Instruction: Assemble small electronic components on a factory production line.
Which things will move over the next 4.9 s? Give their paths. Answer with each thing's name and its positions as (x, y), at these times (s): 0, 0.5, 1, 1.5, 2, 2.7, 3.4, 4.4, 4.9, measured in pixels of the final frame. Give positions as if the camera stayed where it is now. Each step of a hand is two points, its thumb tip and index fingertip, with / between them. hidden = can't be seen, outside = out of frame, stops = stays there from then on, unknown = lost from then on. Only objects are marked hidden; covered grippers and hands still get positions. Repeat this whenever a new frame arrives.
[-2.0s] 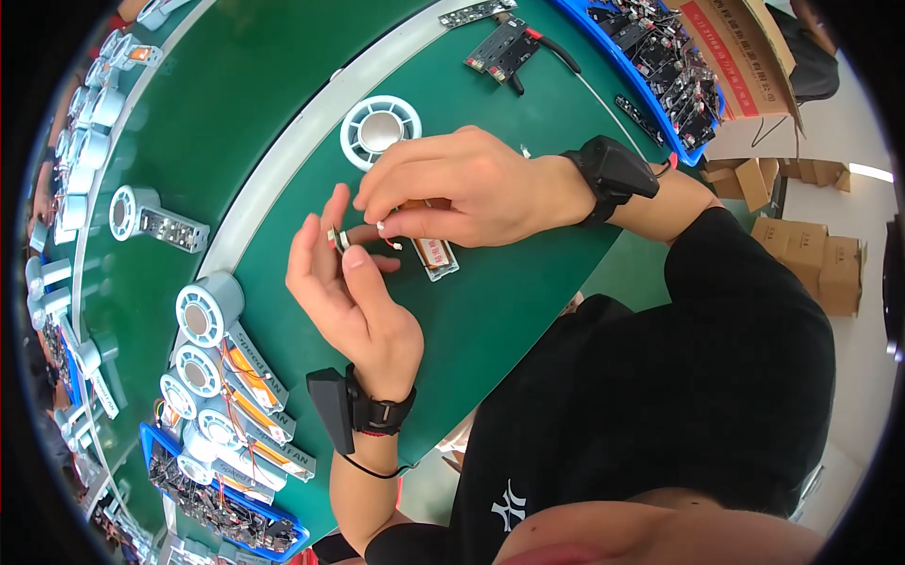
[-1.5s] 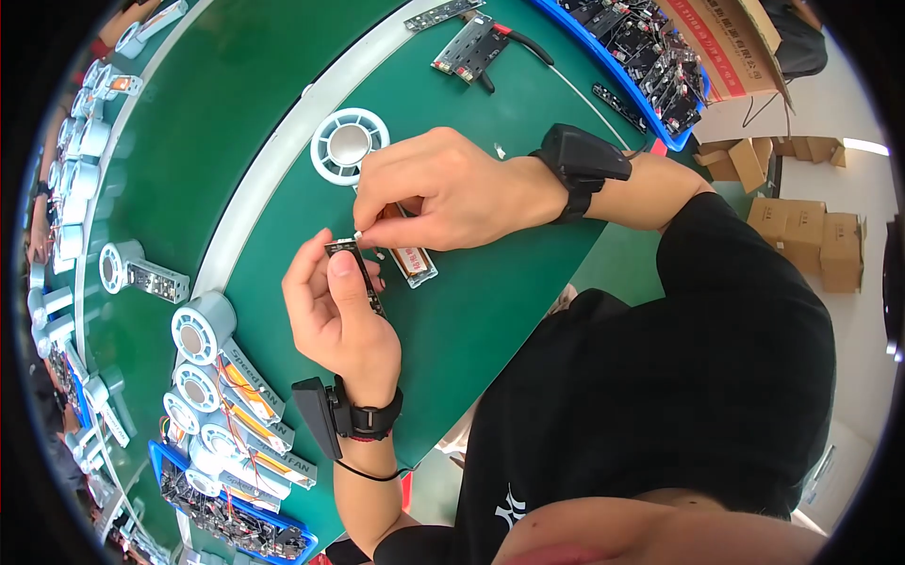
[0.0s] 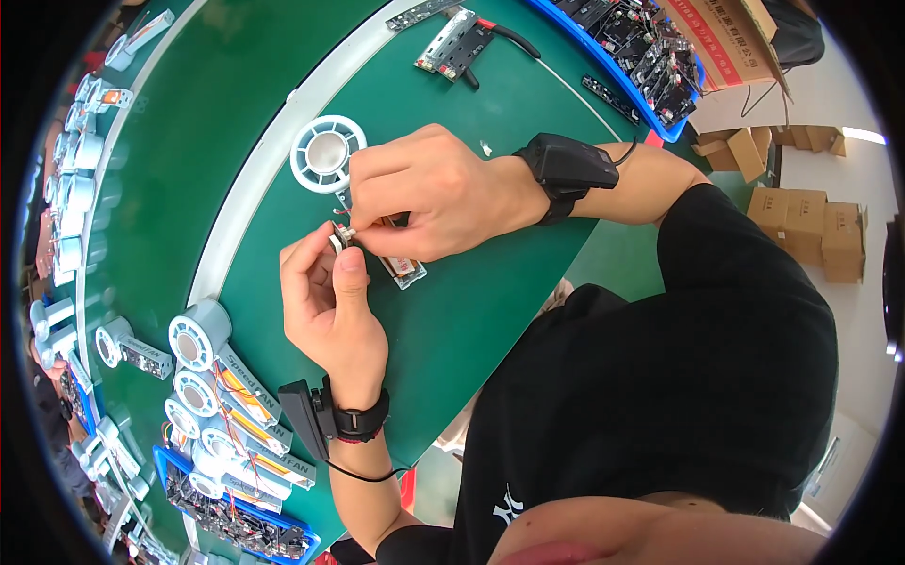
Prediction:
narrow black circuit board: (342, 254) (341, 253) (347, 261) (322, 266) (326, 268) (327, 267) (328, 278) (359, 273) (373, 268)
left hand: (352, 249)/(329, 226) (351, 248)/(330, 226) (365, 257)/(347, 230) (328, 267)/(309, 243) (339, 270)/(312, 239) (351, 258)/(323, 227) (345, 264)/(313, 238) (371, 265)/(346, 231) (380, 263)/(358, 227)
right hand: (364, 225)/(375, 223) (362, 227)/(374, 221) (371, 234)/(373, 226) (381, 257)/(365, 246) (368, 251)/(365, 241) (360, 227)/(349, 226) (354, 246)/(326, 231) (355, 233)/(348, 217) (356, 216)/(340, 207)

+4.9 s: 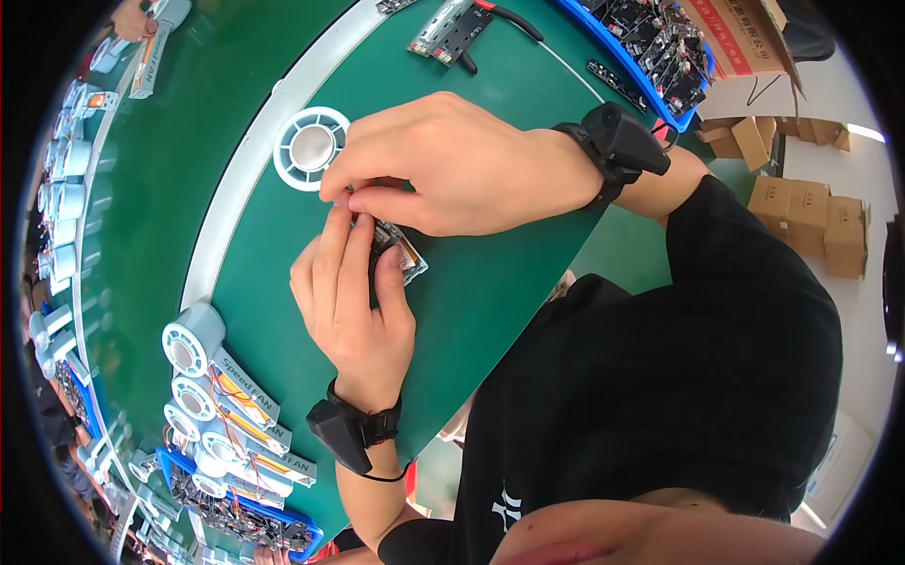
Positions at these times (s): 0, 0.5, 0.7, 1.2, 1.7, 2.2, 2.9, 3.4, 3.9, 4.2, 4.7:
light blue handheld fan housing with battery: (355, 198) (355, 198) (355, 198) (355, 198) (355, 198) (355, 198) (355, 198) (355, 198) (359, 179) (367, 188) (363, 196)
narrow black circuit board: (379, 254) (372, 251) (357, 255) (340, 263) (348, 248) (343, 253) (338, 237) (336, 228) (353, 229) (364, 241) (329, 247)
left hand: (386, 249)/(362, 210) (381, 248)/(358, 212) (370, 252)/(345, 220) (356, 253)/(334, 215) (365, 247)/(341, 208) (377, 240)/(369, 204) (354, 222)/(333, 185) (348, 210)/(332, 184) (352, 207)/(343, 194) (356, 215)/(344, 200) (343, 240)/(322, 209)
right hand: (360, 196)/(342, 187) (373, 211)/(362, 209) (366, 213)/(357, 210) (377, 211)/(364, 213) (370, 208)/(365, 203) (384, 223)/(387, 203) (383, 211)/(370, 200) (369, 200)/(369, 183) (384, 189)/(379, 171) (388, 199)/(381, 181) (361, 212)/(357, 204)

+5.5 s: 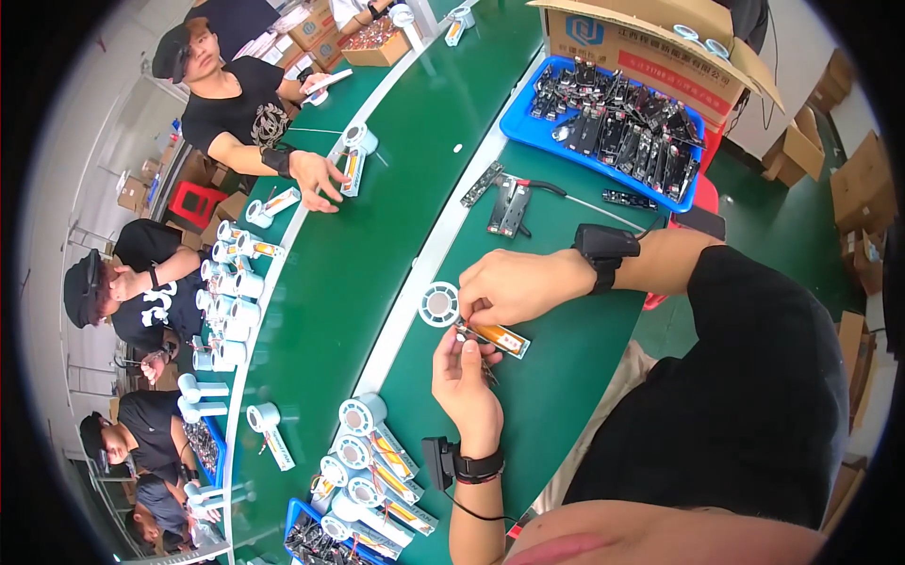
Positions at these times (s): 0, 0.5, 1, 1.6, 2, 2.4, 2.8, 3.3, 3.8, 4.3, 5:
light blue handheld fan housing with battery: (474, 323) (464, 310) (467, 312) (464, 313) (466, 323) (476, 307) (478, 304) (475, 301) (471, 297) (472, 297) (343, 255)
narrow black circuit board: (477, 353) (474, 355) (478, 352) (472, 352) (469, 358) (476, 346) (498, 312) (495, 304) (491, 300) (494, 298) (361, 254)
left hand: (467, 341)/(455, 324) (456, 333)/(449, 322) (469, 334)/(459, 324) (460, 330)/(455, 325) (456, 343)/(451, 336) (455, 342)/(453, 331) (467, 312)/(463, 317) (475, 304)/(474, 314) (486, 297)/(478, 308) (527, 305)/(485, 298) (476, 296)/(449, 279)
right hand: (476, 321)/(474, 317) (480, 314)/(476, 305) (471, 307)/(469, 297) (482, 314)/(471, 310) (488, 330)/(486, 321) (489, 317)/(490, 310) (477, 304)/(472, 298) (483, 300)/(475, 291) (480, 291)/(473, 284) (497, 305)/(494, 291) (359, 263)/(366, 241)

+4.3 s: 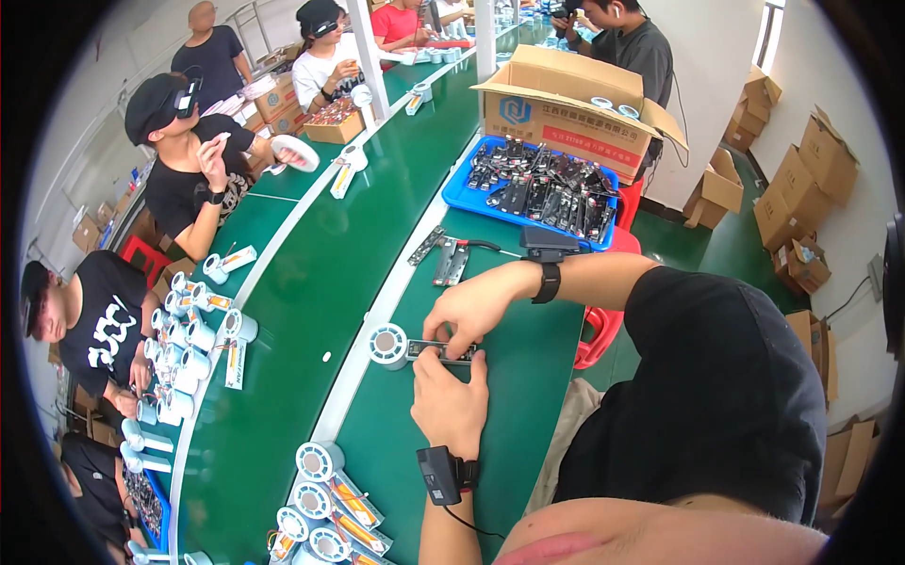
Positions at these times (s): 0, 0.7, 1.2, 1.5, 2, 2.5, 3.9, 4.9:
light blue handheld fan housing with battery: (423, 350) (287, 330) (231, 472) (218, 535) stops
narrow black circuit board: (443, 352) (323, 303) (258, 444) (240, 504) stops
light blue handheld fan housing with battery: (231, 485) (231, 485) (224, 321) (213, 437) (391, 332) (395, 341) (407, 353) (407, 353)
narrow black circuit board: (426, 246) (426, 246) (426, 246) (426, 246) (426, 246) (407, 265) (368, 394) (390, 381)
left hand: (474, 357)/(434, 354) (425, 352)/(399, 337) (438, 342)/(428, 334) (420, 368)/(408, 358) (419, 370)/(392, 355) (433, 384)/(404, 370) (380, 371)/(366, 364) (379, 370)/(397, 369)
right hand: (446, 358)/(441, 349) (309, 329)/(315, 309) (235, 339)/(224, 331) (246, 371)/(223, 364) (393, 297)/(361, 278) (415, 250)/(410, 240) (406, 364)/(400, 355) (408, 361)/(403, 358)

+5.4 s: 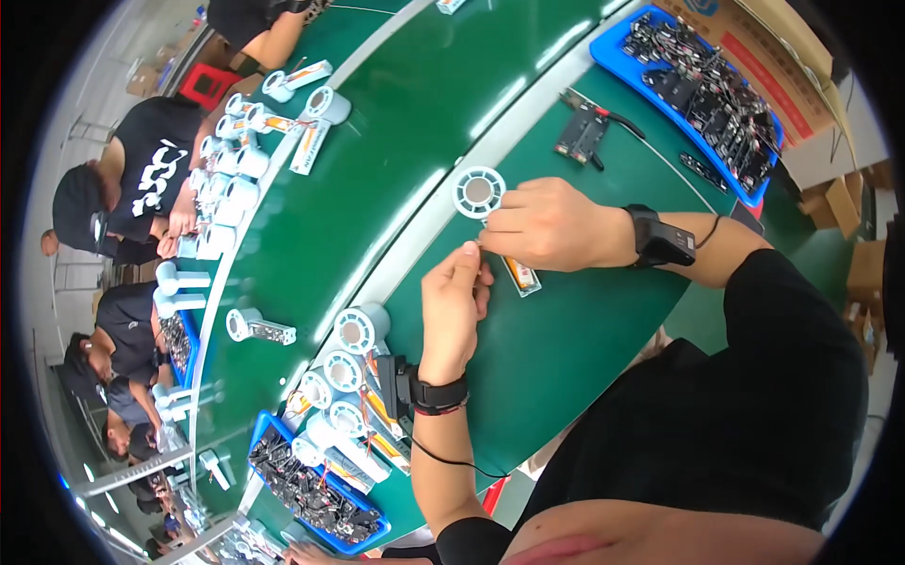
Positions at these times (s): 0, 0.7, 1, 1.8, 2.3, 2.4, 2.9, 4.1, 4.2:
narrow black circuit board: (474, 266) (481, 263) (481, 262) (480, 261) (467, 270) (467, 269) (480, 241) (471, 256) (471, 257)
left hand: (465, 239)/(483, 274) (479, 236)/(496, 262) (488, 232)/(506, 252) (462, 241)/(486, 235) (444, 244)/(477, 240) (445, 243)/(477, 240) (494, 236)/(483, 212) (485, 252)/(468, 225) (485, 252)/(468, 225)
right hand: (505, 247)/(498, 242) (500, 238)/(497, 234) (502, 232)/(496, 224) (499, 251)/(488, 241) (499, 260)/(489, 259) (499, 264)/(491, 263) (509, 203)/(505, 194) (496, 232)/(492, 226) (495, 234)/(492, 227)

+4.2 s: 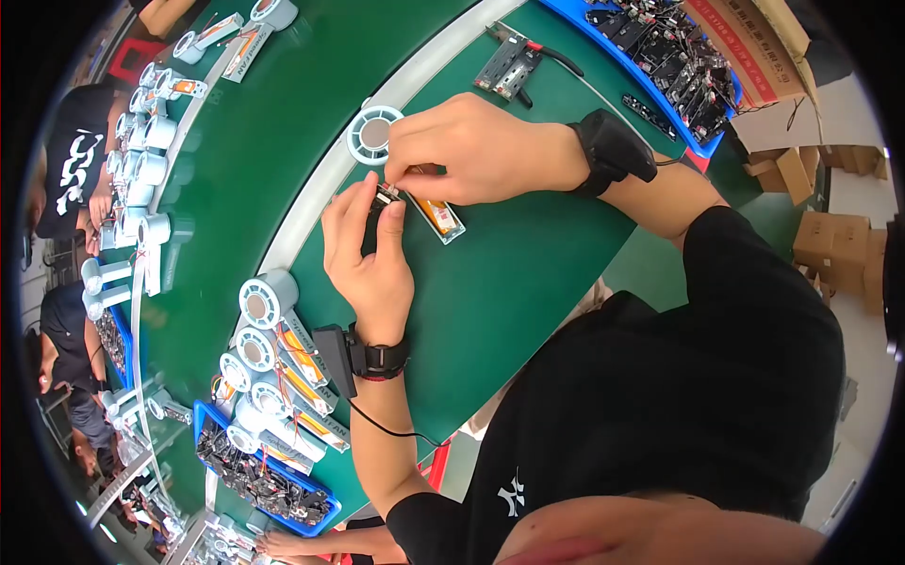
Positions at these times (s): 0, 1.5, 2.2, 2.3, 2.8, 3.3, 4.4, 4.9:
narrow black circuit board: (379, 212) (407, 205) (402, 203) (401, 202) (396, 202) (374, 200) (375, 220) (385, 215)
left hand: (397, 205)/(376, 176) (428, 199)/(403, 172) (425, 196)/(402, 168) (427, 195)/(403, 169) (425, 195)/(404, 169) (388, 192)/(365, 169) (392, 210)/(381, 179) (400, 211)/(388, 179)
right hand: (407, 183)/(402, 176) (429, 165)/(426, 154) (432, 166)/(422, 154) (432, 166)/(422, 154) (434, 169)/(431, 154) (435, 167)/(423, 156) (396, 190)/(391, 194) (404, 192)/(416, 203)

